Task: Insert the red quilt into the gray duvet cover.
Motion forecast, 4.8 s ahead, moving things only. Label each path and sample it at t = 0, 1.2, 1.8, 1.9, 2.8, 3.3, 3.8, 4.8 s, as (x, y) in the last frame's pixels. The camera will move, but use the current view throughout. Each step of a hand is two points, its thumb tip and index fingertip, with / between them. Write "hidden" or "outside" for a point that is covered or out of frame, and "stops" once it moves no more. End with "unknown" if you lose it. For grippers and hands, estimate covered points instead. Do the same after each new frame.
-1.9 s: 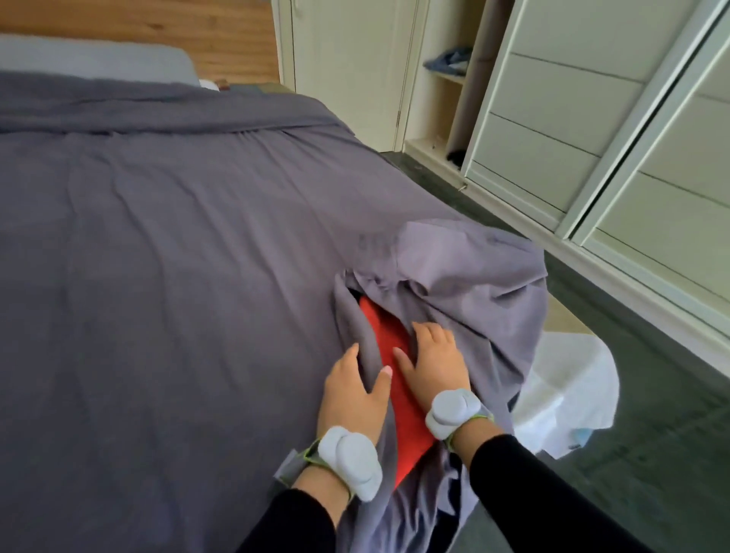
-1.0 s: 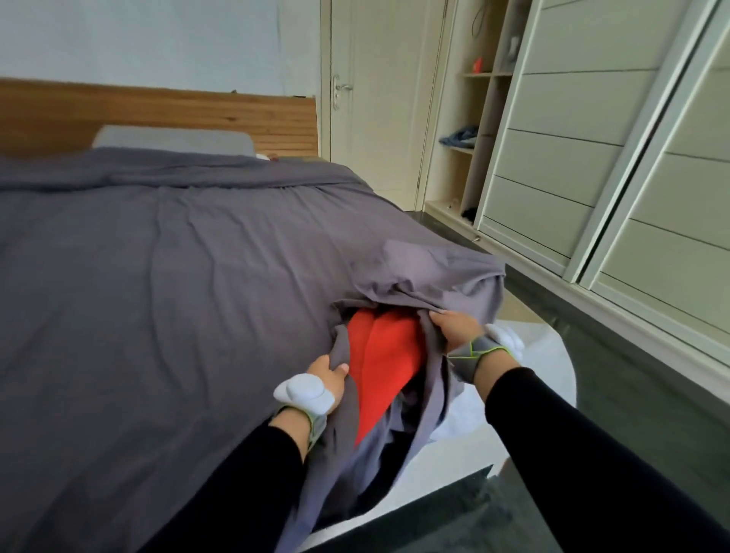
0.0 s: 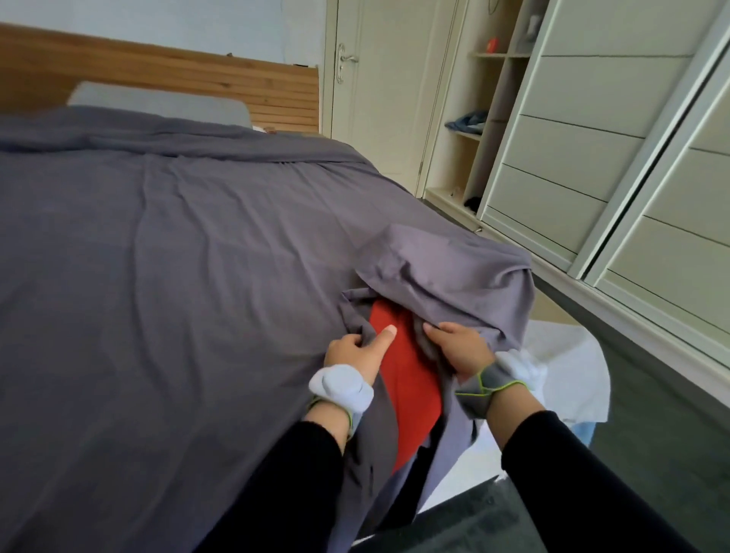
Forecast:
gray duvet cover: (234, 302) (261, 299) (258, 298) (256, 299) (254, 305) (252, 304) (253, 303) (246, 329)
left hand: (391, 326)/(374, 349) (349, 327)/(358, 329) (366, 338)/(372, 338) (364, 336)/(371, 339) (366, 330)/(377, 328) (369, 338)/(374, 328) (387, 351)/(384, 341) (391, 388)/(369, 378)
right hand: (422, 326)/(419, 340) (424, 362)/(426, 357) (425, 361)/(436, 372) (417, 343)/(422, 356) (379, 330)/(385, 338) (376, 332)/(384, 342) (382, 329)/(389, 353) (402, 380)/(406, 371)

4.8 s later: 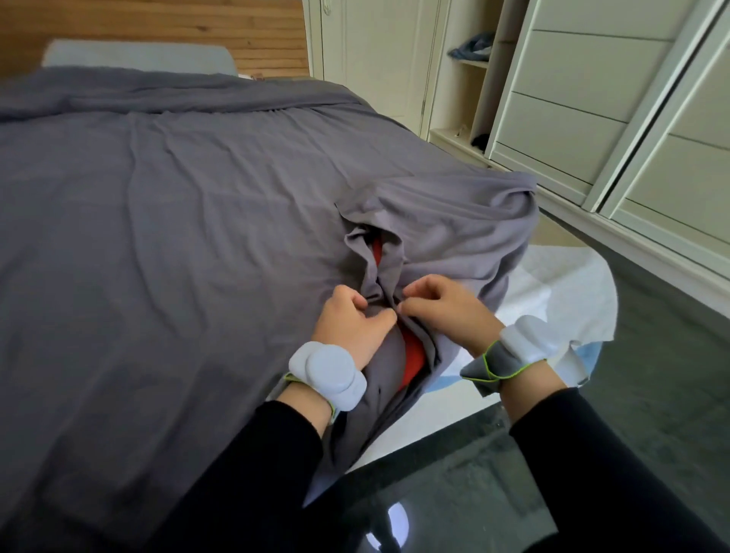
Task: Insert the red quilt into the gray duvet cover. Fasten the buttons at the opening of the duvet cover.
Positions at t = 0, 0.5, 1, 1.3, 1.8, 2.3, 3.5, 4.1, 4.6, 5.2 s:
gray duvet cover: (234, 257) (212, 273) (222, 271) (227, 277) (212, 297) (210, 302) (204, 304) (209, 304) stops
left hand: (388, 311)/(367, 305) (354, 326)/(344, 336) (371, 341)/(350, 347) (351, 374)/(337, 337) (315, 393)/(323, 385) (348, 393)/(343, 416) (351, 435)/(348, 431) (361, 441)/(354, 432) (330, 423)/(351, 443) (358, 441)/(367, 430)
right hand: (400, 304)/(403, 296) (441, 349)/(460, 338) (461, 379)/(443, 381) (416, 383)/(412, 388) (395, 417)/(390, 422) (387, 393)/(377, 410) (370, 425)/(365, 404) (374, 424)/(377, 421) (363, 433)/(390, 420) (367, 440)/(370, 421)

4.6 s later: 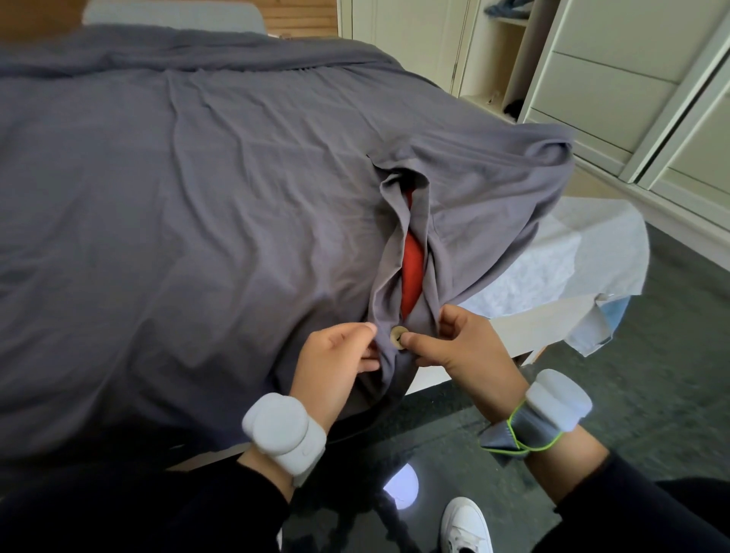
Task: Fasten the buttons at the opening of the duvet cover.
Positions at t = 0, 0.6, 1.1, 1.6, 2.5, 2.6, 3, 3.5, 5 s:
gray duvet cover: (266, 217) (268, 216) (267, 215) (265, 216) (252, 226) (256, 223) (247, 219) (234, 218) (224, 223)
left hand: (369, 327)/(389, 338) (393, 344)/(403, 332) (392, 344)/(397, 342) (392, 336)/(395, 334) (367, 327)/(351, 335) (381, 387)/(358, 366) (334, 325)/(330, 331) (293, 303)/(312, 319) (230, 283)/(240, 277)
right hand: (398, 337)/(420, 336) (402, 344)/(403, 332) (399, 327)/(413, 344) (402, 318)/(409, 332) (404, 292)/(388, 293) (413, 273)/(398, 273) (431, 224)/(418, 223) (307, 299)/(326, 321) (317, 363)/(322, 335)

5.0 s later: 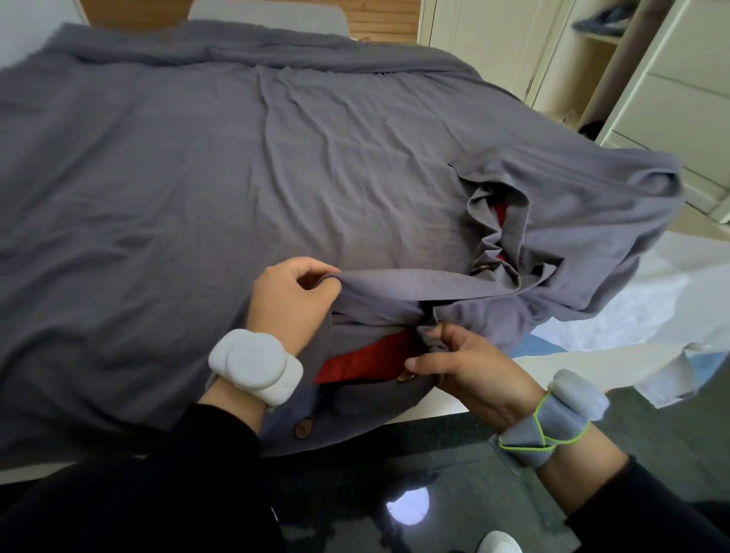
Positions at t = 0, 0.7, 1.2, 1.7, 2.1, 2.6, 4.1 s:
gray duvet cover: (336, 219) (330, 222) (330, 219) (325, 218) (320, 214) stops
left hand: (332, 278)/(343, 273) (359, 292)/(364, 299) (396, 340)/(402, 338) (372, 307)/(379, 312) (363, 311)/(359, 284) (326, 314)/(353, 305) (346, 295)/(368, 300)
right hand: (404, 370)/(414, 342) (399, 371)/(405, 339) (399, 323)/(416, 309) (390, 339)/(389, 345) (389, 324)/(394, 326) (383, 319)/(383, 325) (363, 314)/(370, 331)

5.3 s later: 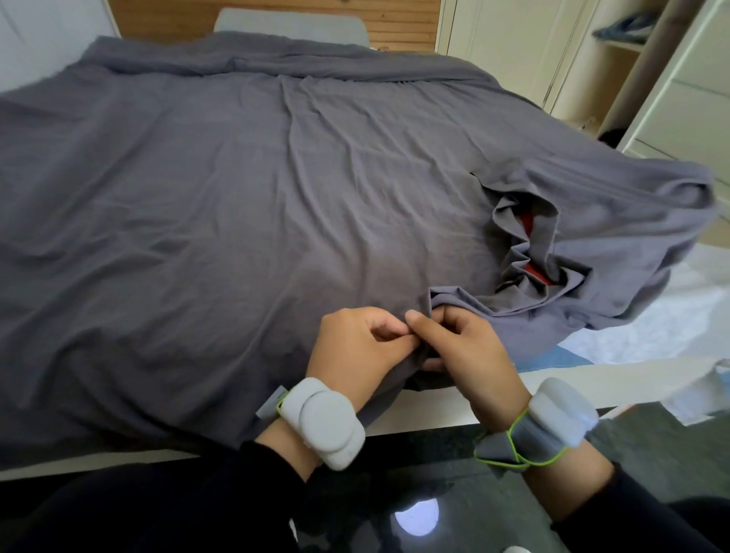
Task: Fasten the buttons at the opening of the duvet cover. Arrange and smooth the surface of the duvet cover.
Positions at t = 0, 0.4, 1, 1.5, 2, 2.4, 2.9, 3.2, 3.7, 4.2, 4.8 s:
gray duvet cover: (351, 226) (351, 223) (350, 227) (237, 214) (239, 211) (223, 218) (197, 222) (185, 222) (184, 222) (183, 218) (182, 216)
left hand: (419, 335)/(415, 337) (391, 316)/(397, 322) (361, 285)/(345, 305) (283, 325)/(263, 346) (255, 288)/(242, 306) (229, 305)/(220, 295) (233, 321)/(230, 319) (195, 284)/(197, 296) (215, 293)/(230, 310) (240, 329)/(235, 313) (246, 325)/(235, 320)
right hand: (409, 308)/(410, 336) (417, 315)/(420, 345) (438, 292)/(424, 299) (474, 200)/(464, 200) (323, 292)/(330, 274) (284, 392)/(259, 372) (260, 344)/(256, 344) (256, 327)/(238, 320) (255, 320)/(232, 313) (258, 323)/(248, 318) (245, 329)/(234, 283)

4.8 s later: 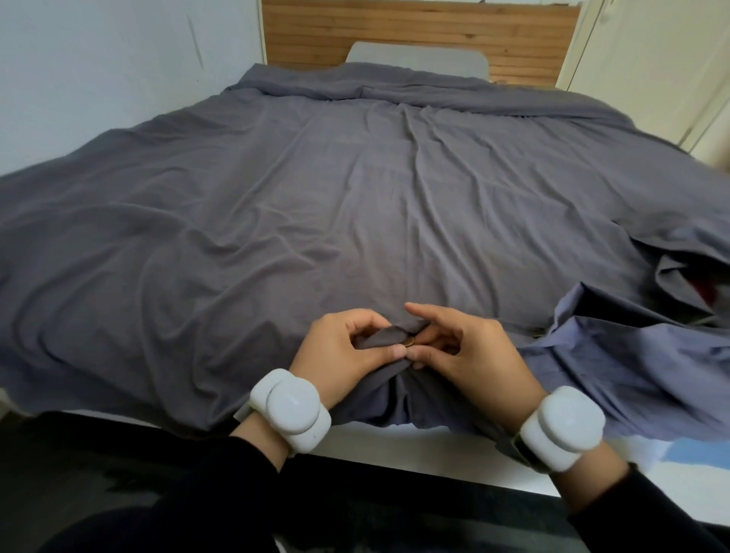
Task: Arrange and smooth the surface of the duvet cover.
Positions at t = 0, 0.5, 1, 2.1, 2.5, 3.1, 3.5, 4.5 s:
gray duvet cover: (371, 237) (372, 236) (370, 238) (286, 209) (293, 205) (287, 216) (290, 220) (280, 217)
left hand: (409, 349)/(400, 342) (399, 343)/(398, 344) (398, 346)/(398, 344) (213, 275)/(213, 294) (235, 291)/(212, 313) (218, 303)/(224, 293) (258, 346)/(254, 320) (214, 274)/(216, 294)
right hand: (405, 352)/(401, 305) (408, 339)/(412, 343) (410, 342)/(413, 345) (459, 233)/(462, 212) (412, 270)/(414, 233) (270, 396)/(251, 350) (273, 389)/(266, 376) (278, 329)/(256, 319)

